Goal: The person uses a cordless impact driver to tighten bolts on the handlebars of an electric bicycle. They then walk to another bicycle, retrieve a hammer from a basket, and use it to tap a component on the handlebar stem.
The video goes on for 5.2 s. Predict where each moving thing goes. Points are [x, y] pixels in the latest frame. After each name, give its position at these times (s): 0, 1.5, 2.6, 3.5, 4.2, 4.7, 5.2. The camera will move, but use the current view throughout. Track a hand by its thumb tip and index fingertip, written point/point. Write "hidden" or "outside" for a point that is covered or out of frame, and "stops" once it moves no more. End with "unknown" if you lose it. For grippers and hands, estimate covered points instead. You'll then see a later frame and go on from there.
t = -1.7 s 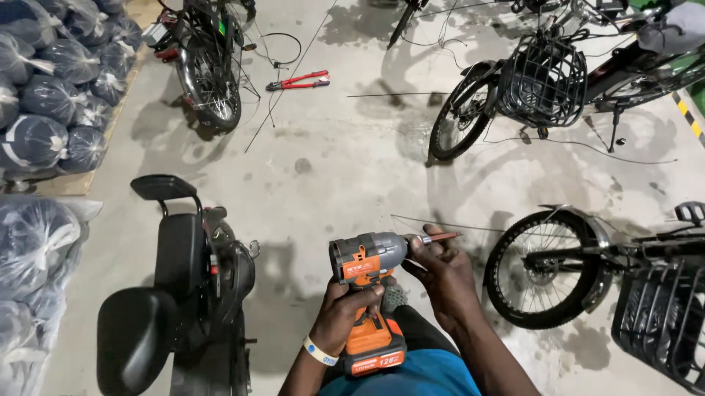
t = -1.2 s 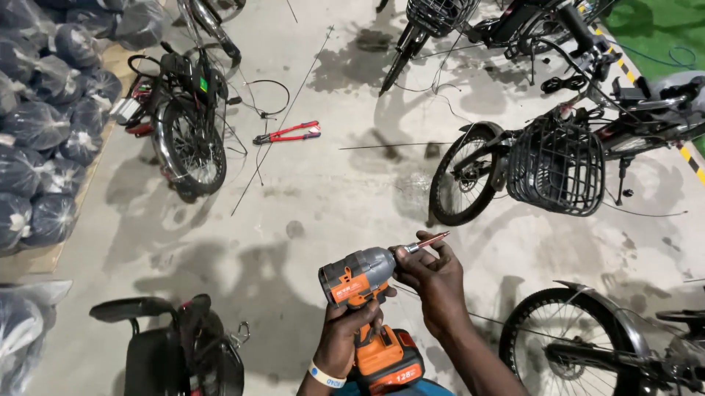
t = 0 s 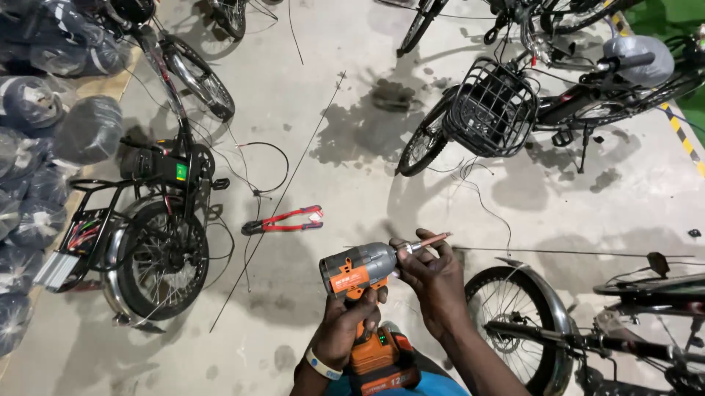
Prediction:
orange and grey cordless impact driver: [361, 293] outside outside outside outside outside outside
left hand: [373, 290]/[379, 280] outside outside outside outside outside outside
right hand: [400, 252]/[416, 232] outside outside outside outside outside outside

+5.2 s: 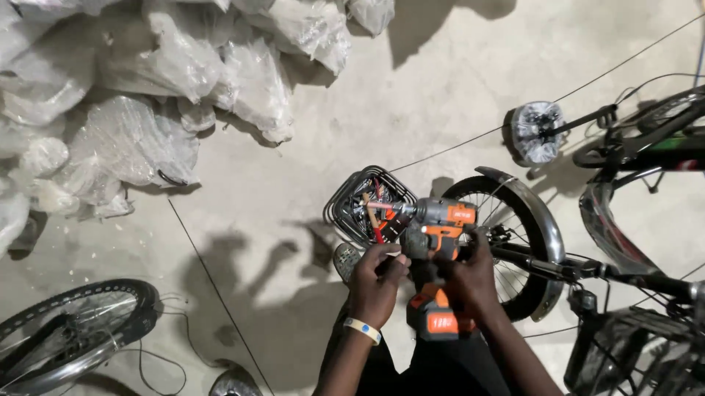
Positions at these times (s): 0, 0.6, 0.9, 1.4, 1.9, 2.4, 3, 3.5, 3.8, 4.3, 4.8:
orange and grey cordless impact driver: [443, 244] [427, 148] [433, 150] [432, 154] [432, 154] [432, 154] hidden hidden hidden hidden hidden
black wire basket of tools and parts: [370, 209] [370, 209] [370, 209] [376, 211] [368, 227] [335, 306] [343, 395] outside outside outside outside
hammer with wooden handle and red grip: [373, 220] [373, 220] [373, 220] [375, 227] [363, 239] [325, 319] outside outside outside outside outside
left hand: [402, 258]/[400, 250] [391, 195]/[388, 195] [390, 197]/[387, 195] [350, 228]/[339, 234] [324, 250]/[329, 250] [245, 382]/[258, 381] outside outside outside outside outside
right hand: [435, 253]/[460, 222] [422, 155]/[438, 146] [428, 156]/[445, 148] [394, 180]/[398, 183] [396, 188]/[404, 191] [364, 250]/[378, 249] [311, 384]/[307, 346] outside outside outside outside

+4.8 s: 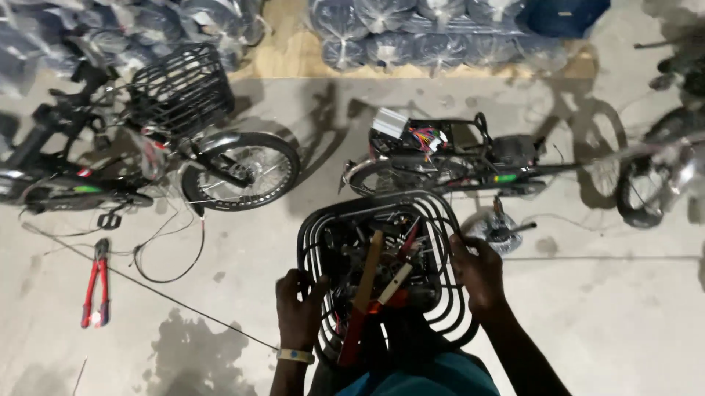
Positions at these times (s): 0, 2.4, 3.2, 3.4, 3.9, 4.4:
black wire basket of tools and parts: [383, 277] hidden [298, 67] [315, 39] outside outside
hammer with wooden handle and red grip: [365, 291] hidden [281, 70] [296, 36] outside outside
plastic-wrapped saddle with seat post: [492, 231] [502, 132] [396, 40] [415, 33] [458, 46] [472, 113]
right hand: [453, 237]/[454, 241] [439, 193]/[453, 195] [360, 38]/[366, 43] [371, 13]/[394, 27] outside/[430, 2] [460, 53]/[463, 68]

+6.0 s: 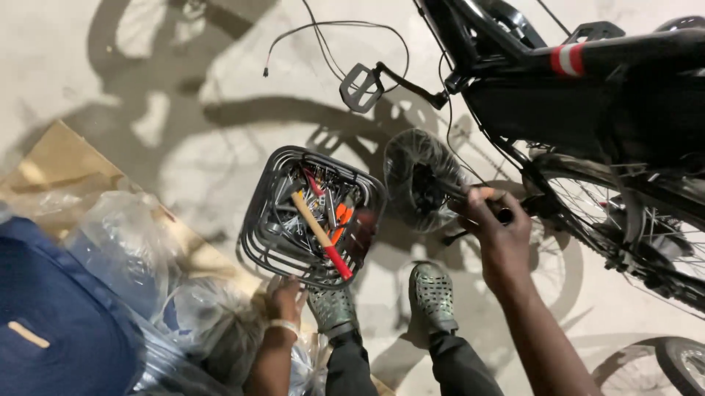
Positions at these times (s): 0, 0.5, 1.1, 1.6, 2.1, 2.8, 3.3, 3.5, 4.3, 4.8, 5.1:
small black seat post clamp: hidden hidden hidden hidden hidden hidden [322, 248] [321, 269] hidden hidden hidden
left hand: [297, 279]/[285, 272] [340, 304]/[330, 290] [305, 311]/[301, 300] [306, 307]/[303, 295] [330, 302]/[324, 290] [298, 309]/[295, 298] [316, 305]/[312, 294] [317, 302]/[311, 286] unknown
right hand: [477, 192]/[473, 195] [359, 266]/[363, 260] [310, 241]/[310, 239] [312, 246]/[313, 232] [313, 240]/[317, 237] [308, 247]/[316, 234] [327, 248]/[316, 237] [326, 264]/[313, 258] unknown

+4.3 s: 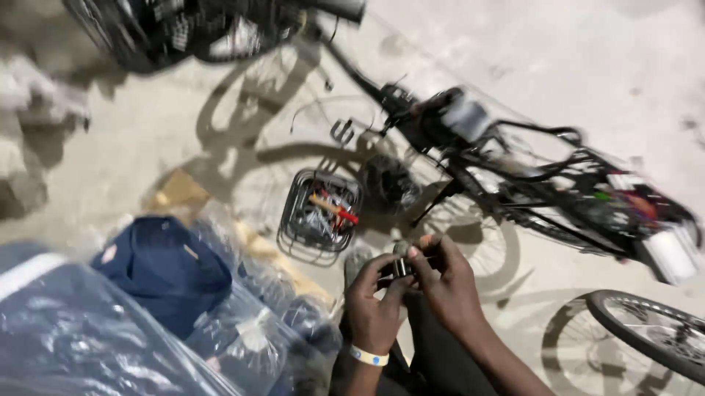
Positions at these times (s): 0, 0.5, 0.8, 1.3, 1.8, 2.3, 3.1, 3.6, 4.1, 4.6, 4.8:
hammer with wooden handle and red grip: [332, 208] [332, 208] [332, 208] [332, 208] [332, 208] [332, 208] [332, 208] [332, 208] [332, 208] [325, 213] [336, 231]
small black seat post clamp: [401, 267] [473, 327] [492, 350] [614, 393] [669, 375] outside [583, 386] [336, 249] [317, 201] [291, 207] [291, 199]
left hand: [407, 277]/[400, 258] [453, 349]/[494, 339] [469, 360]/[537, 365] outside outside outside outside/[616, 379] [346, 252]/[336, 236] [322, 203]/[317, 198] [293, 208]/[289, 205] [296, 203]/[288, 200]
right hand: [412, 252]/[418, 251] [489, 314]/[504, 293] [500, 346]/[532, 317] [609, 368]/[628, 346] [661, 356]/[667, 334] outside [590, 368]/[602, 340] [376, 230]/[383, 228] [336, 223]/[339, 215] [326, 231]/[333, 239] [340, 249]/[347, 260]

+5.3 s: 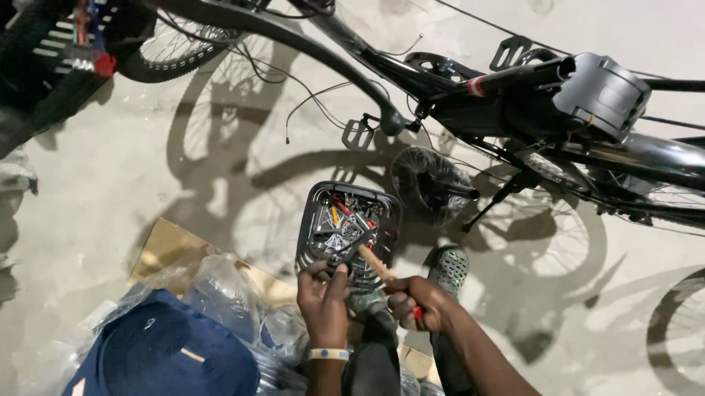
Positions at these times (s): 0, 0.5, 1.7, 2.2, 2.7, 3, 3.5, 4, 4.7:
hammer with wooden handle and red grip: [384, 274] [420, 296] [685, 153] [684, 149] [698, 134] [671, 106] outside [698, 172] [661, 171]
small black seat post clamp: [334, 264] [341, 255] [627, 83] [624, 85] [626, 82] [603, 62] [618, 38] [607, 43] [596, 51]
left hand: [342, 268]/[326, 264] [348, 260]/[335, 256] [615, 81]/[600, 79] [612, 81]/[594, 74] [624, 64]/[628, 52] [611, 82]/[613, 46] [587, 54]/[637, 14] [572, 59]/[621, 19] [563, 69]/[615, 21]
right hand: [389, 286]/[393, 292] [421, 352]/[412, 324] [668, 78]/[680, 75] [668, 71]/[672, 64] [640, 95]/[660, 46] [618, 91]/[673, 24] outside/[698, 107] outside/[695, 146] [665, 159]/[659, 147]

